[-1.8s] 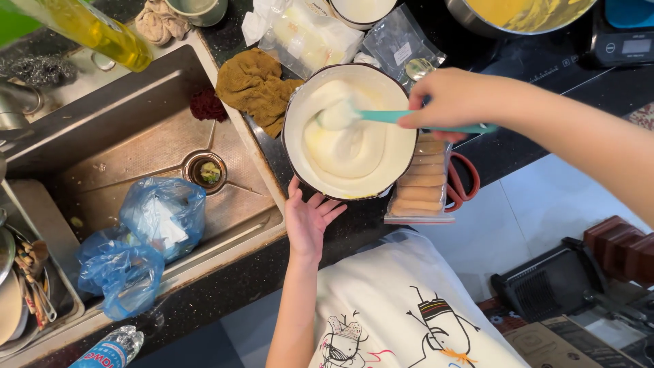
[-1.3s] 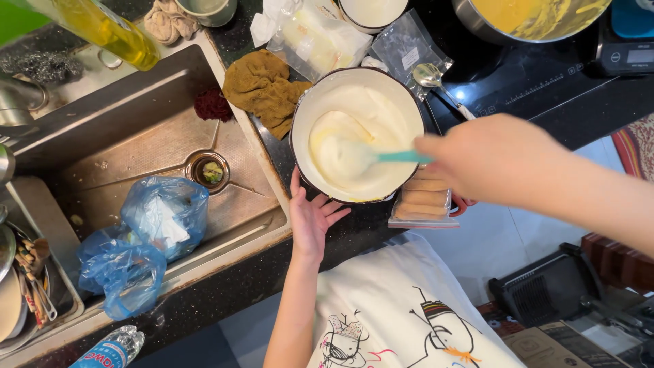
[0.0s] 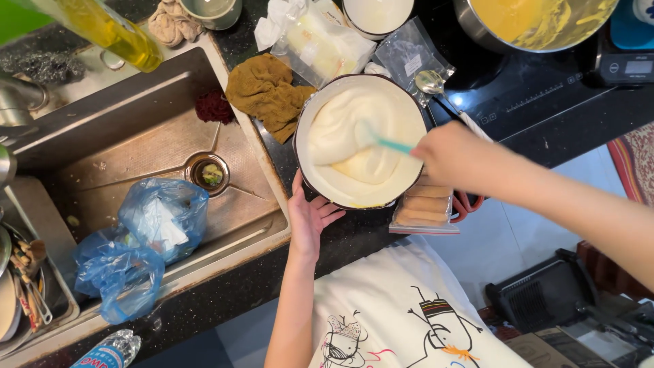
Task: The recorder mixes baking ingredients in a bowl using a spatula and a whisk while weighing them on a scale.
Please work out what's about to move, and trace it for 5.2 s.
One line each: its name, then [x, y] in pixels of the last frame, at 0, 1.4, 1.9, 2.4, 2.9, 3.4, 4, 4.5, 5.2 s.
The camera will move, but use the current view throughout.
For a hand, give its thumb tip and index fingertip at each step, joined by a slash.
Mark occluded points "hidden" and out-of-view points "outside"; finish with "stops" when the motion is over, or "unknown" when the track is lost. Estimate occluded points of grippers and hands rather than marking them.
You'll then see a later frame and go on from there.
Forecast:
teal silicone spatula: [407, 149] [414, 146] [347, 94] [387, 157] [426, 146] [425, 127] [343, 96] [388, 175] [417, 148]
left hand: [299, 187]/[305, 166] [292, 185]/[300, 167] [299, 152]/[293, 128] [291, 150]/[279, 126] [291, 150]/[277, 127] [294, 148]/[274, 127] [290, 156]/[268, 136] stops
right hand: [416, 155]/[422, 159] [433, 155]/[437, 151] [383, 89]/[387, 86] [398, 181]/[412, 168] [443, 148]/[457, 149] [448, 134]/[450, 130] [371, 85]/[375, 84] [399, 190]/[415, 185] [442, 157]/[420, 142]

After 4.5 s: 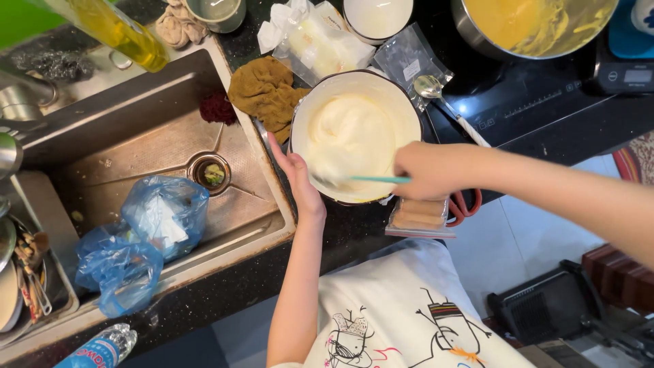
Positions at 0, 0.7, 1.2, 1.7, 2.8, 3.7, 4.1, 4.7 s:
teal silicone spatula: [388, 180] [418, 154] [409, 96] [396, 143] [424, 106] [394, 138] [397, 157] [383, 133]
right hand: [398, 195]/[415, 192] [442, 164]/[421, 149] [442, 94]/[445, 97] [397, 157]/[405, 160] [450, 102]/[449, 105] [418, 140]/[417, 138] [415, 148]/[414, 150] [417, 134]/[419, 133]

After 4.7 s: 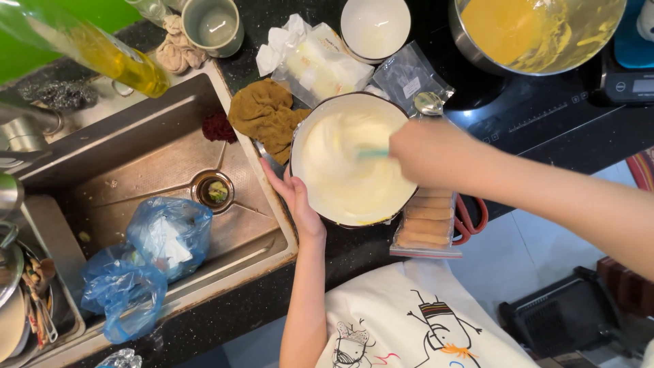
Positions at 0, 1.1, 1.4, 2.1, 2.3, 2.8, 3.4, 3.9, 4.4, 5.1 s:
teal silicone spatula: [381, 153] [373, 165] [354, 111] [405, 146] [421, 151] [422, 154] [341, 110] [384, 190] [429, 156] [421, 121]
right hand: [415, 153]/[417, 152] [404, 162]/[402, 156] [386, 105]/[393, 108] [406, 151]/[426, 151] [437, 154]/[451, 145] [445, 158]/[450, 158] [374, 97]/[376, 95] [391, 204]/[408, 197] [447, 145]/[453, 148] [446, 121]/[446, 120]

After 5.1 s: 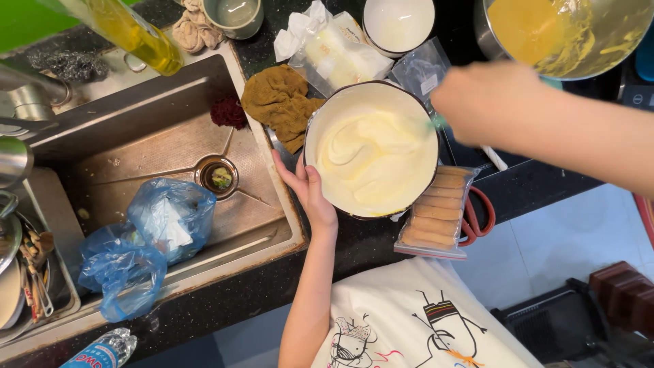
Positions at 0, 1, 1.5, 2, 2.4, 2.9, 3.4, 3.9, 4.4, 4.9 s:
teal silicone spatula: [439, 121] [385, 179] [437, 154] [399, 174] [419, 173] [337, 131] [433, 166] [426, 120] [434, 144] [365, 129]
left hand: [306, 166]/[274, 153] [306, 167]/[273, 155] [310, 169]/[274, 157] [309, 170]/[270, 160] [308, 171]/[270, 161] [309, 171]/[272, 161] [305, 171]/[264, 166] [304, 170]/[265, 166] stops
right hand: [466, 121]/[466, 121] [410, 185]/[414, 180] [444, 166]/[441, 161] [430, 176]/[429, 172] [437, 173]/[443, 165] [364, 113]/[368, 110] [457, 168]/[464, 170] [422, 130]/[433, 134] [473, 145]/[478, 145] [383, 128]/[391, 117]

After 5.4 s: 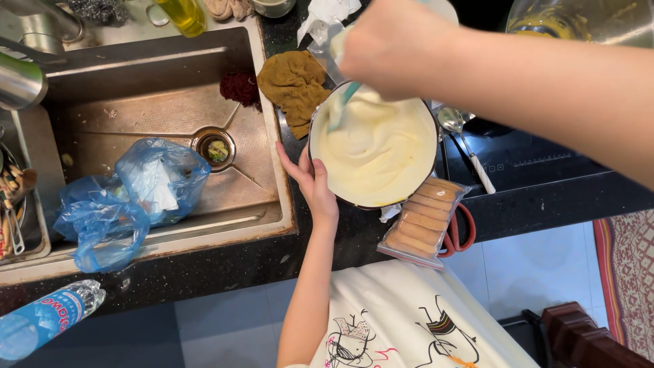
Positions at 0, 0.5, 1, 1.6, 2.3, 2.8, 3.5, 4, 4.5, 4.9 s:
teal silicone spatula: [350, 92] [451, 157] [401, 133] [418, 151] [460, 176] [363, 93] [452, 158] [458, 161] [460, 166] [456, 179]
small crumpled white tissue: [390, 212] [390, 212] [390, 212] [390, 212] [390, 212] [390, 212] [390, 212] [390, 212] [363, 208] [342, 206]
left hand: [314, 157]/[277, 145] [311, 156]/[271, 148] [310, 156]/[269, 151] [312, 158]/[273, 151] [312, 156]/[271, 150] [312, 156]/[272, 150] [253, 227]/[265, 138] [392, 238]/[382, 209] [400, 209]/[390, 209] [358, 219]/[343, 235]
right hand: [391, 69]/[391, 65] [485, 170]/[480, 169] [393, 138]/[398, 144] [439, 168]/[441, 153] [498, 197]/[461, 167] [403, 91]/[409, 89] [482, 173]/[477, 153] [482, 170]/[483, 155] [484, 178]/[489, 164] [502, 181]/[493, 172]

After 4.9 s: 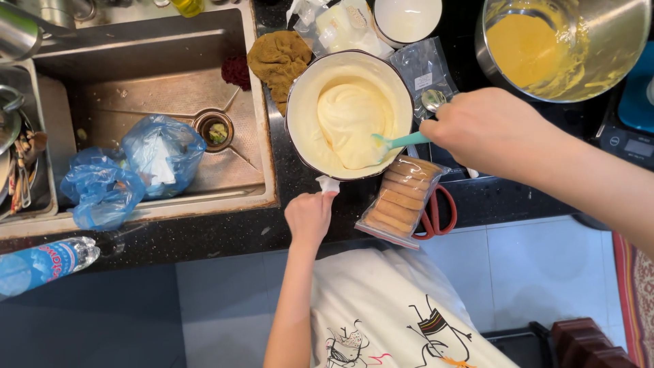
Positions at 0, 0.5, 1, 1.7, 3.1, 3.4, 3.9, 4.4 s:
teal silicone spatula: [412, 139] [357, 153] [380, 59] [324, 45] [409, 123] [374, 119] [315, 38] [392, 134]
small crumpled white tissue: [328, 184] [342, 203] stops
left hand: [335, 190]/[321, 207] [251, 148]/[275, 111] [252, 133]/[275, 101] [257, 109]/[275, 81] [290, 100]/[256, 85] [290, 101]/[255, 86] [291, 101]/[258, 89] [289, 98]/[254, 85]
right hand: [453, 141]/[445, 132] [395, 168]/[395, 163] [394, 56]/[396, 53] [354, 27]/[357, 23] [424, 140]/[436, 150] [421, 125]/[410, 114] [351, 20]/[349, 28] [409, 138]/[412, 140]

